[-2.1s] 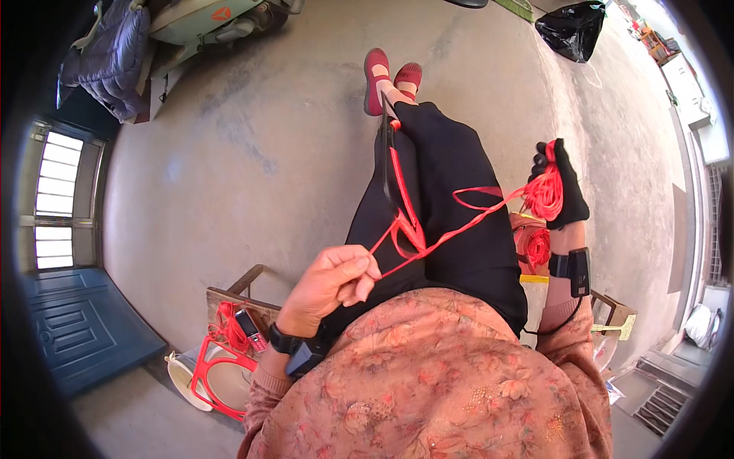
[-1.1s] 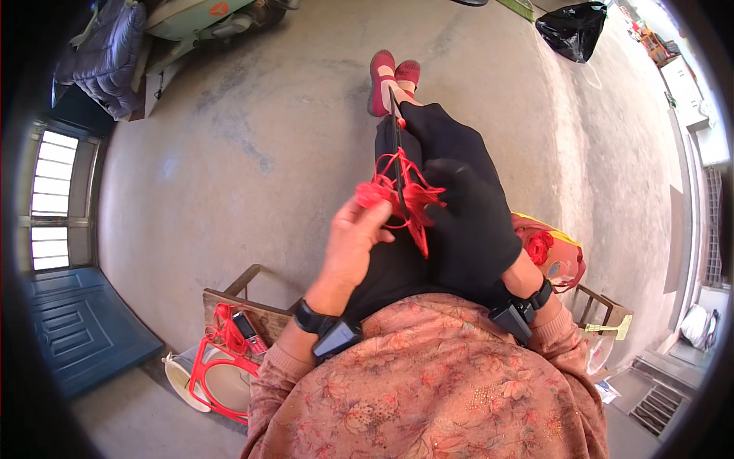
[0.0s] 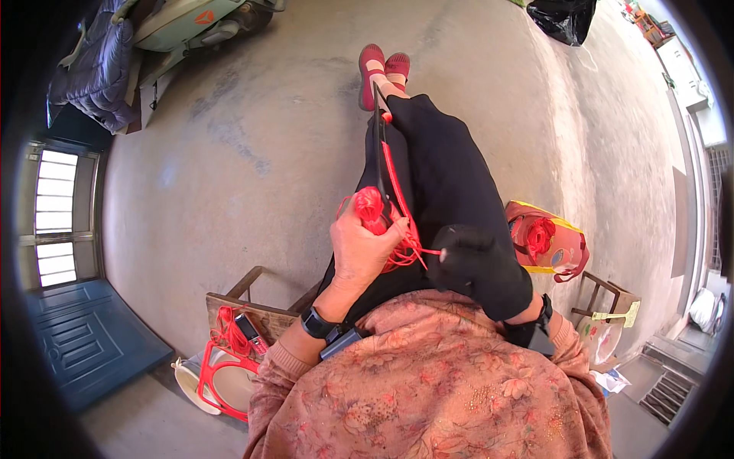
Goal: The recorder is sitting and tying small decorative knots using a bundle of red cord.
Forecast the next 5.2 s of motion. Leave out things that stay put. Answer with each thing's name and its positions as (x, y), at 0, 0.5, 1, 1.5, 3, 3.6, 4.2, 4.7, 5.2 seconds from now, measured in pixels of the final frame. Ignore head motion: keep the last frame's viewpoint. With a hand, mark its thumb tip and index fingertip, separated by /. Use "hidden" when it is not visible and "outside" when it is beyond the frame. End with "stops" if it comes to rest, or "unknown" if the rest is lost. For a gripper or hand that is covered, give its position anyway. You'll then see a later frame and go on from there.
bundle of red cord: (373, 216) (370, 214) (279, 173) (444, 163) (400, 222) (396, 225) (555, 173) (378, 201) (188, 277)
left hand: (403, 221)/(386, 208) (392, 214)/(385, 196) (287, 190)/(278, 162) (367, 196)/(361, 175) (322, 231)/(312, 211) (361, 256)/(366, 262) (330, 259)/(349, 266) (386, 212)/(388, 191) (138, 247)/(154, 253)
right hand: (446, 255)/(440, 264) (446, 262)/(435, 257) (439, 155)/(438, 133) (462, 152)/(451, 138) (392, 233)/(396, 211) (392, 232)/(398, 220) (567, 142)/(550, 136) (412, 205)/(399, 170) (398, 189)/(398, 133)

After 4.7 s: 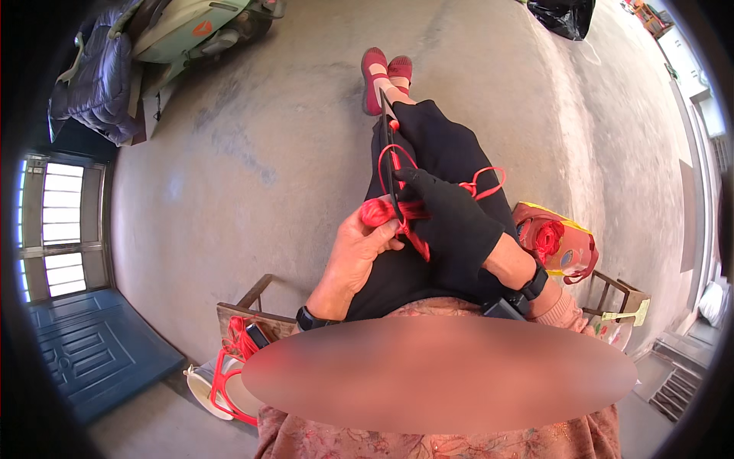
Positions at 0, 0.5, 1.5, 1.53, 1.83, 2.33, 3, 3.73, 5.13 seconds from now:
bundle of red cord: (384, 212) (198, 298) (370, 220) (354, 213) (264, 186) (378, 211) (403, 196) (570, 237) (463, 149)
left hand: (393, 223)/(395, 202) (147, 272)/(163, 277) (396, 229)/(375, 212) (389, 227)/(369, 210) (270, 202)/(262, 176) (388, 217)/(380, 205) (391, 222)/(387, 208) (308, 247)/(339, 260) (373, 202)/(372, 172)
right hand: (418, 216)/(405, 181) (403, 204)/(402, 147) (477, 252)/(459, 237) (480, 234)/(463, 221) (447, 171)/(448, 151) (423, 212)/(419, 190) (423, 193)/(416, 186) (539, 227)/(516, 202) (459, 173)/(473, 143)

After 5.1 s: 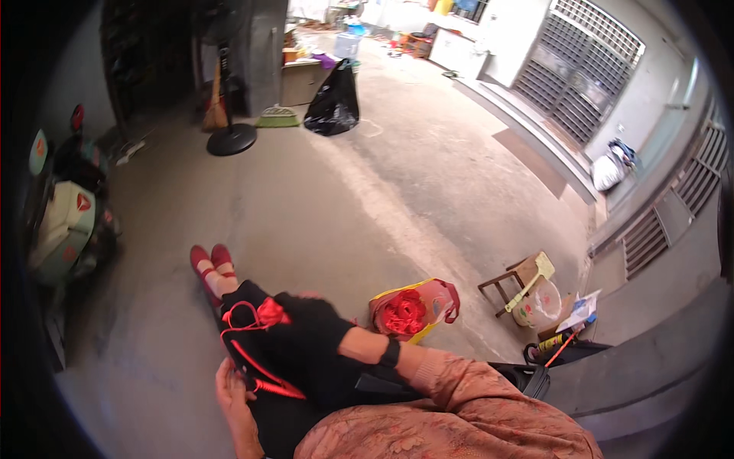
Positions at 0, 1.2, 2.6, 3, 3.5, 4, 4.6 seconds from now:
bundle of red cord: (271, 312) (329, 292) outside (266, 385) (165, 397) (269, 342) (414, 336)
left hand: (241, 379)/(230, 359) (252, 391)/(246, 385) unknown
right hand: (277, 330)/(277, 302) (321, 281)/(315, 268) (310, 425)/(302, 422) (326, 402)/(316, 406) (279, 327)/(271, 316) (273, 330)/(267, 321) (411, 340)/(368, 314)

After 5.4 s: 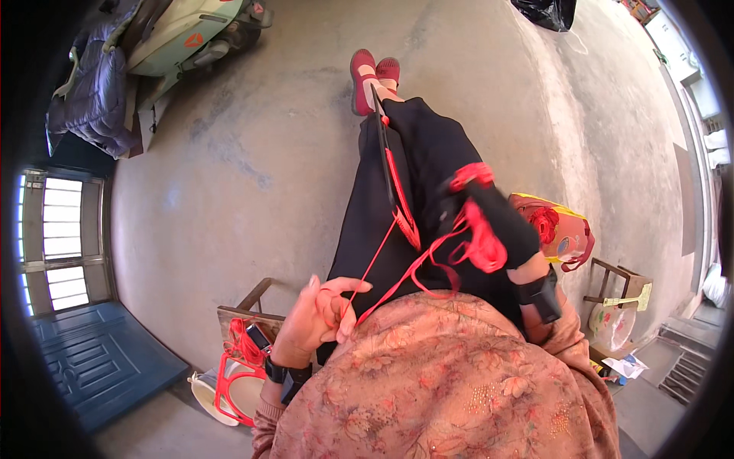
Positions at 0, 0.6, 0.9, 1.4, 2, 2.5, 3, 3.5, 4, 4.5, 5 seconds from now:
bundle of red cord: (479, 224) (557, 161) (552, 159) (587, 171) (581, 194) (566, 221) (571, 222) (586, 216) (573, 215) (555, 204) (571, 212)
left hand: (323, 273)/(363, 292) (295, 287)/(325, 269) (196, 218)/(217, 174) (203, 272)/(212, 260) (412, 204)/(419, 187) (483, 243)/(486, 243) (445, 241)/(442, 237) (453, 250)/(454, 230) (416, 213)/(416, 212) (463, 272)/(460, 249) (479, 219)/(460, 177)
right hand: (465, 215)/(455, 193) (575, 144)/(559, 129) (562, 132)/(546, 117) (597, 145)/(580, 135) (606, 139)/(548, 132) (580, 190)/(544, 169) (571, 203)/(558, 178) (595, 194)/(584, 167) (584, 192)/(566, 167) (567, 179)/(547, 156) (586, 190)/(563, 164)

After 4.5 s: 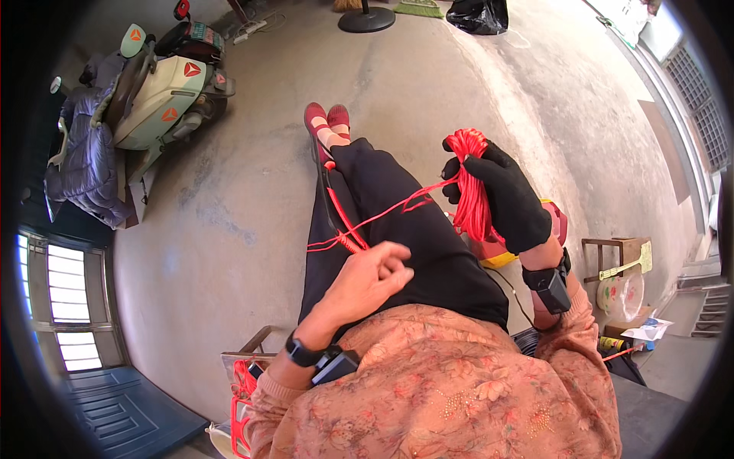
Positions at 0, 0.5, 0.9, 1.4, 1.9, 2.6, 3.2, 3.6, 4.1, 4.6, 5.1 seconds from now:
bundle of red cord: (470, 186) (487, 188) (490, 190) (402, 223) (404, 232) (410, 202) (463, 188) (456, 204) (489, 181) (464, 191) (417, 246)
left hand: (409, 273)/(404, 254) (415, 224)/(392, 192) (433, 262)/(434, 266) (413, 245)/(431, 220) (406, 219)/(396, 209) (382, 188)/(390, 195) (387, 222)/(392, 221) (379, 209)/(382, 216) (386, 225)/(384, 217) (433, 248)/(430, 238) (401, 253)/(400, 247)
right hand: (470, 158)/(452, 147) (491, 161)/(468, 147) (488, 161)/(476, 151) (422, 231)/(409, 208) (409, 228)/(411, 178) (423, 204)/(421, 171) (475, 170)/(442, 167) (470, 180)/(436, 178) (513, 162)/(473, 153) (480, 166)/(439, 164) (423, 245)/(416, 230)

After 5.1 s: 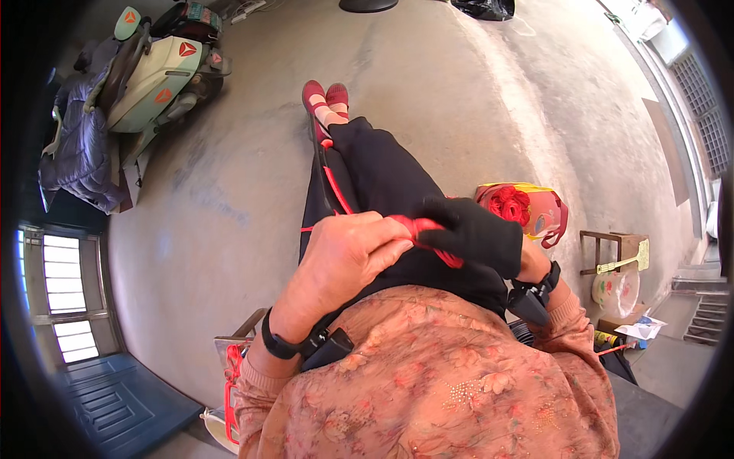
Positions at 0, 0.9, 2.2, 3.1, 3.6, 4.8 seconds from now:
bundle of red cord: (419, 232) (411, 268) (393, 264) (380, 248) (379, 208) (343, 206)
left hand: (402, 238)/(402, 232) (397, 248)/(388, 253) (376, 231)/(378, 240) (376, 238)/(377, 243) (378, 240)/(376, 247) (322, 211)/(329, 210)
right hand: (425, 231)/(417, 214) (422, 274)/(406, 257) (412, 272)/(395, 244) (403, 257)/(388, 232) (403, 222)/(400, 192) (359, 209)/(358, 189)

